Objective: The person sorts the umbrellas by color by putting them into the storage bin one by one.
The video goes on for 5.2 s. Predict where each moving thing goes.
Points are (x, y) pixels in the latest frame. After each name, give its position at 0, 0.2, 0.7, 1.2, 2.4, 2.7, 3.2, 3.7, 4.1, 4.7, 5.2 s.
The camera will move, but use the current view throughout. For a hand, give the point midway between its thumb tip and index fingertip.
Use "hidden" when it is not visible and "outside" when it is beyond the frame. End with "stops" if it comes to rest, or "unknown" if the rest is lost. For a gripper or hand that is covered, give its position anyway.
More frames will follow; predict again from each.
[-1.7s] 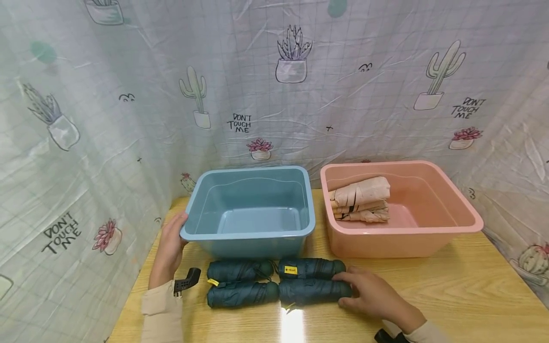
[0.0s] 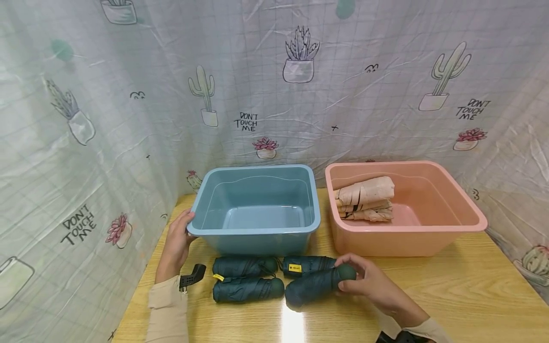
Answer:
dark green folded umbrella: (319, 284) (319, 284) (319, 283) (319, 273) (309, 226) (299, 211) (279, 188) (259, 177) (253, 181) (249, 192) (250, 194)
right hand: (335, 279) (334, 279) (332, 280) (334, 268) (326, 214) (317, 197) (294, 174) (267, 162) (256, 166) (247, 180) (248, 185)

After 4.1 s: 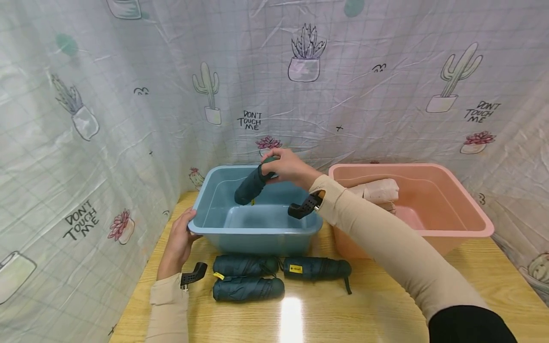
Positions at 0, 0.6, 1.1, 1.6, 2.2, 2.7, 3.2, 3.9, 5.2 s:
dark green folded umbrella: (256, 181) (252, 192) (252, 194) (260, 197) (268, 204) (272, 210) stops
right hand: (259, 167) (250, 179) (250, 184) (265, 190) (283, 195) (277, 198) (277, 194) (317, 223) (339, 270)

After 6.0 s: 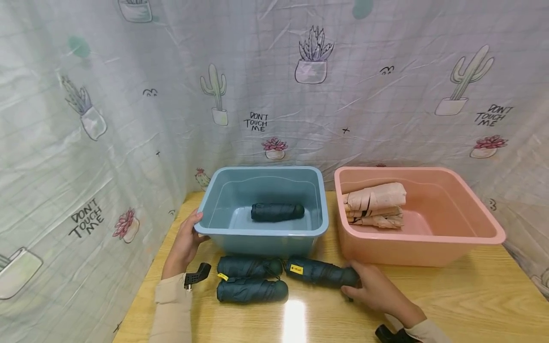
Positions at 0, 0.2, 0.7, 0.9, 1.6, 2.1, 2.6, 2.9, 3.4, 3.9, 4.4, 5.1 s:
dark green folded umbrella: (323, 273) (322, 273) (321, 271) (321, 271) (321, 269) (321, 268) (323, 269) (323, 267) (317, 259) (305, 227) (289, 193) (272, 184)
right hand: (341, 281) (339, 279) (338, 274) (338, 273) (336, 269) (336, 268) (338, 269) (339, 267) (337, 257) (331, 222) (306, 186) (277, 174)

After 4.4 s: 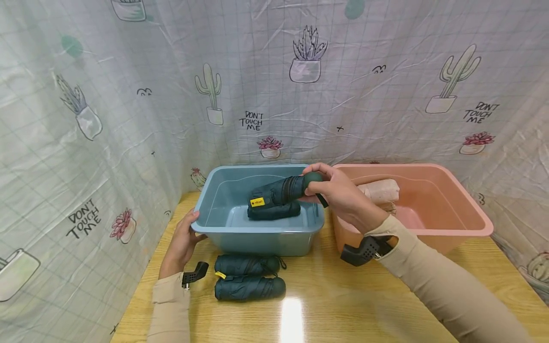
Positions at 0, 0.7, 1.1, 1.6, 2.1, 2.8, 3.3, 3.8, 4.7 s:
dark green folded umbrella: (286, 191) (268, 182) (266, 186) (270, 189) (275, 193) (278, 197) stops
right hand: (302, 183) (274, 172) (270, 176) (275, 179) (280, 176) (280, 174) (282, 190) (290, 234) (272, 288)

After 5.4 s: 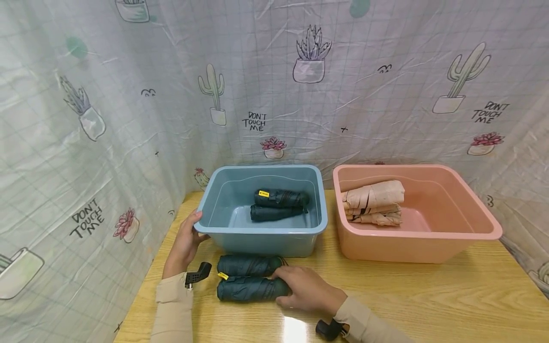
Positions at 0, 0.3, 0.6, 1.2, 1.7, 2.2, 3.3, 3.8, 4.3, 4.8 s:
dark green folded umbrella: (253, 290) (254, 290) (255, 290) (257, 288) (261, 285) (262, 284) (269, 263) (271, 241) (279, 204) (274, 188)
right hand: (272, 292) (271, 294) (272, 293) (274, 282) (275, 276) (275, 271) (287, 253) (291, 228) (298, 193) (287, 175)

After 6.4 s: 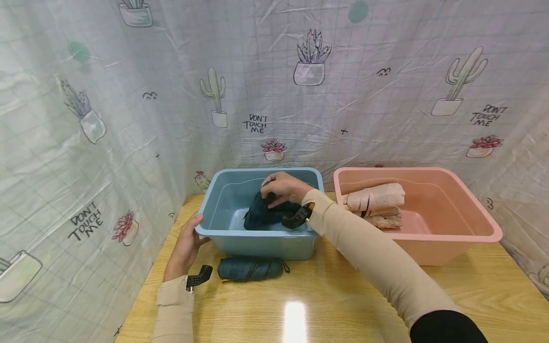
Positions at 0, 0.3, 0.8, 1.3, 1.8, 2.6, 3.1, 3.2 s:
dark green folded umbrella: (260, 210) (260, 214) (266, 216) (273, 217) (280, 222) stops
right hand: (259, 192) (259, 199) (265, 200) (273, 200) (281, 204) (270, 199) (261, 245) (261, 256)

